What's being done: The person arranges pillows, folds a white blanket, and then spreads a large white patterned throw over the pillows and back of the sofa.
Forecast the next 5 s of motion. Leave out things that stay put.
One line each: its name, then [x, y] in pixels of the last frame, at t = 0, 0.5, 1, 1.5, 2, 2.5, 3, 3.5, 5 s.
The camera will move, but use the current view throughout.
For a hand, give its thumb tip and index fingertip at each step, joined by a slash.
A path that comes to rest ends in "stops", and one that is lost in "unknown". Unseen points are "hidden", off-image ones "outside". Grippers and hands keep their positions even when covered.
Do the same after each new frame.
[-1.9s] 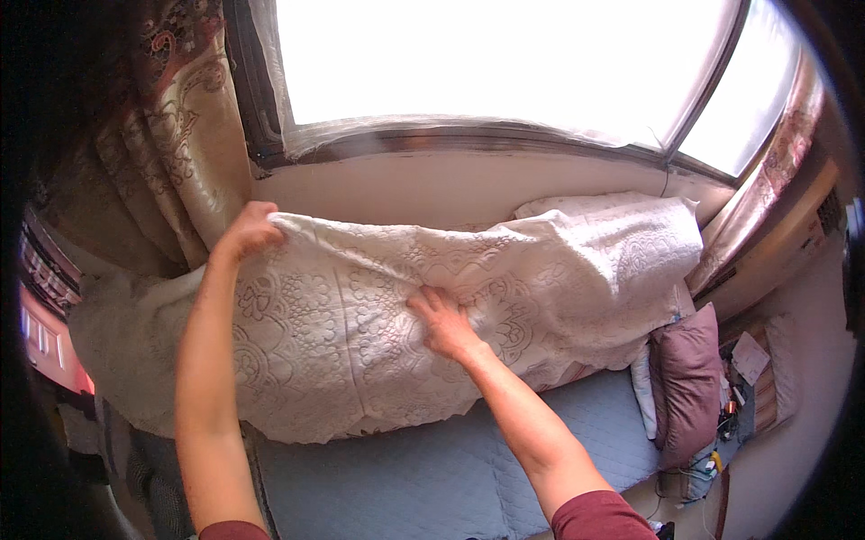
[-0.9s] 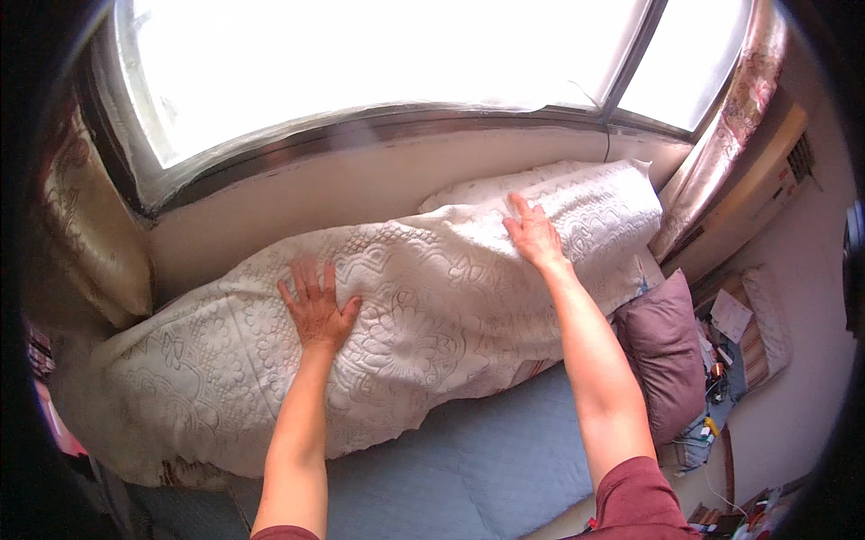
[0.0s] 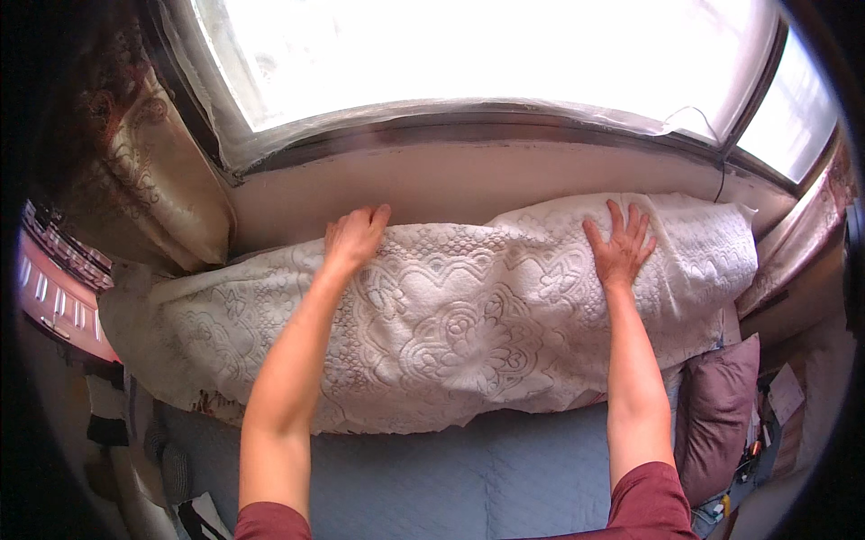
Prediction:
white patterned quilted throw: [432, 324] [444, 312] [406, 331] [356, 348] [327, 337] [323, 345] [343, 346] [423, 338] [461, 324]
left hand: [394, 220]/[379, 221] [383, 220]/[374, 209] [371, 297]/[353, 266] [379, 282]/[367, 253] [211, 311]/[203, 297] [204, 280]/[191, 261] [286, 299]/[268, 270] [338, 369]/[326, 326] [421, 302]/[421, 258]

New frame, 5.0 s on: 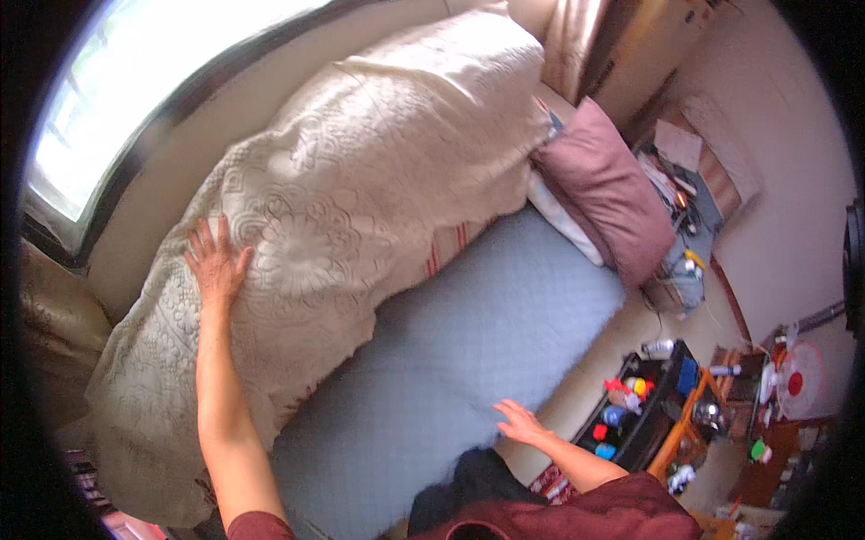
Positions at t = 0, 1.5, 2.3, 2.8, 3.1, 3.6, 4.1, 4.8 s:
white patterned quilted throw: [291, 250] [372, 175] [401, 137] [415, 118] [401, 127] [411, 115] [435, 110] [423, 136]
left hand: [246, 253]/[222, 219] [445, 173]/[408, 157] [429, 145]/[396, 109] [439, 103]/[398, 71] [432, 99]/[391, 70] [448, 72]/[427, 52] [460, 73]/[439, 49] [459, 71]/[439, 47]
right hand: [498, 422]/[494, 402] [577, 205]/[569, 203] [488, 43]/[489, 23] [514, 17]/[510, 9] [465, 58]/[460, 37] [455, 54]/[452, 30] [512, 65]/[516, 50] [533, 191]/[540, 186]

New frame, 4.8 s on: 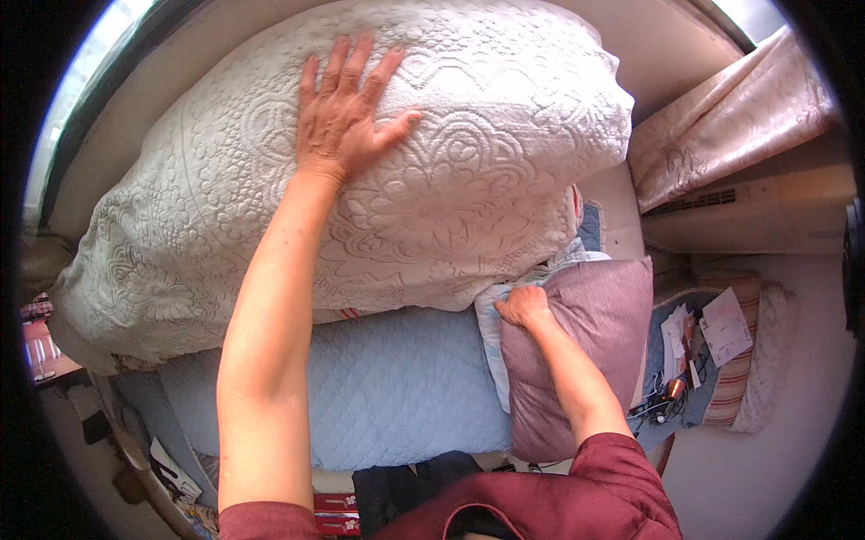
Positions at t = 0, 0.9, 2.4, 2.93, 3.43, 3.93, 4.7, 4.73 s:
white patterned quilted throw: [338, 189] [345, 193] [243, 147] stops
left hand: [418, 112]/[401, 51] [418, 110]/[399, 46] [352, 530]/[355, 523] unknown
right hand: [498, 299]/[518, 293] [499, 286]/[509, 287] [445, 455]/[441, 443] [308, 526]/[300, 516] [289, 510]/[287, 502] [230, 509]/[229, 504] [182, 459]/[183, 454] [181, 456]/[182, 450]

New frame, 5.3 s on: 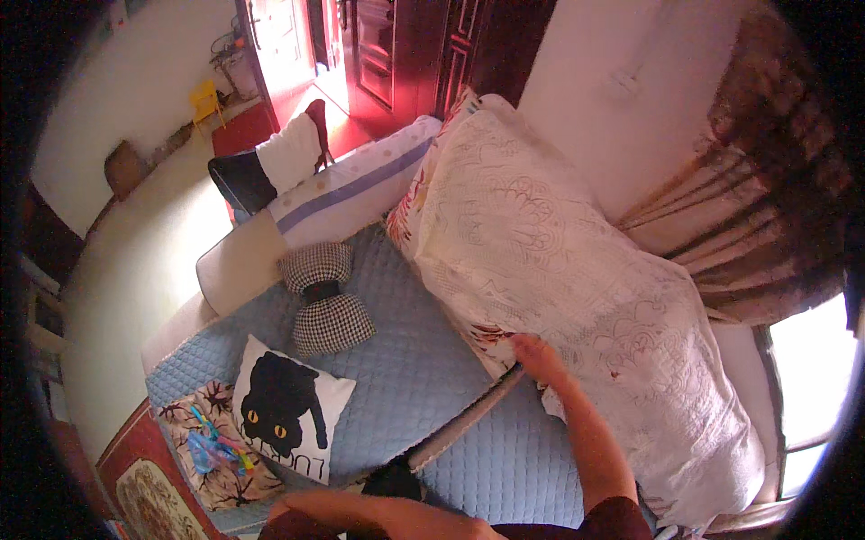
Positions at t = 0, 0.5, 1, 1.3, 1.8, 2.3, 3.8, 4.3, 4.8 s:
white patterned quilted throw: [588, 297] [544, 273] [534, 271] [538, 257] [545, 258] [552, 279] [560, 306] stops
houndstooth bow-shaped pillow: [323, 294] [323, 294] [323, 294] [323, 294] [323, 294] [323, 294] [351, 317] [433, 207] [586, 199]
left hand: outside [412, 286]/[404, 283] [387, 237]/[383, 238] [396, 225]/[390, 223] [475, 184]/[464, 147] [402, 426]/[398, 400] [341, 343]/[330, 342] [445, 328]/[444, 295] [534, 323]/[551, 302]
right hand: [513, 352]/[511, 339] [534, 252]/[534, 213] [538, 250]/[535, 212] [534, 254]/[530, 216] [523, 248]/[526, 212] [536, 240]/[536, 207] [412, 378]/[441, 347] [457, 314]/[464, 279] [587, 264]/[590, 256]

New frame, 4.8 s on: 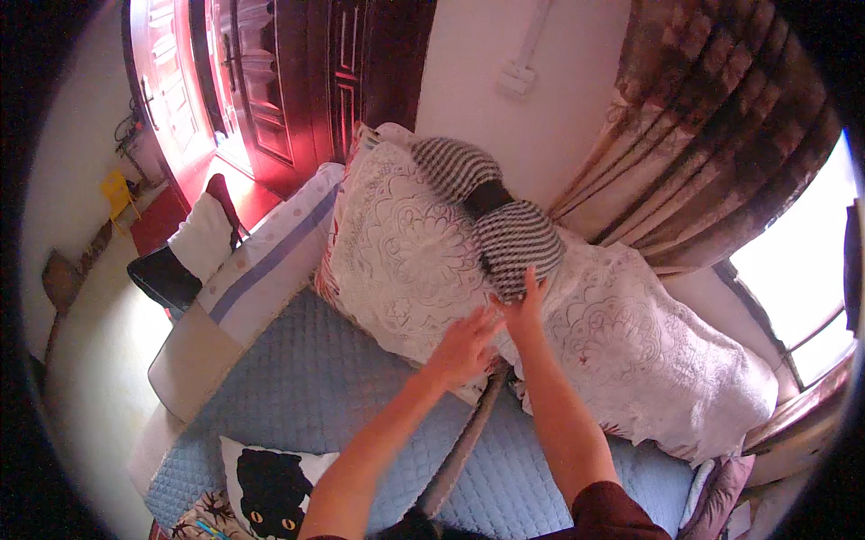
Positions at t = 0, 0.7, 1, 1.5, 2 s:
houndstooth bow-shaped pillow: [488, 205] [462, 175] stops
left hand: [475, 349]/[485, 323] [409, 499]/[408, 499] outside outside [286, 528]/[293, 523]
right hand: [508, 272]/[509, 261] [451, 375]/[449, 361] [431, 528]/[428, 526] [488, 504]/[486, 499] [367, 528]/[373, 520]

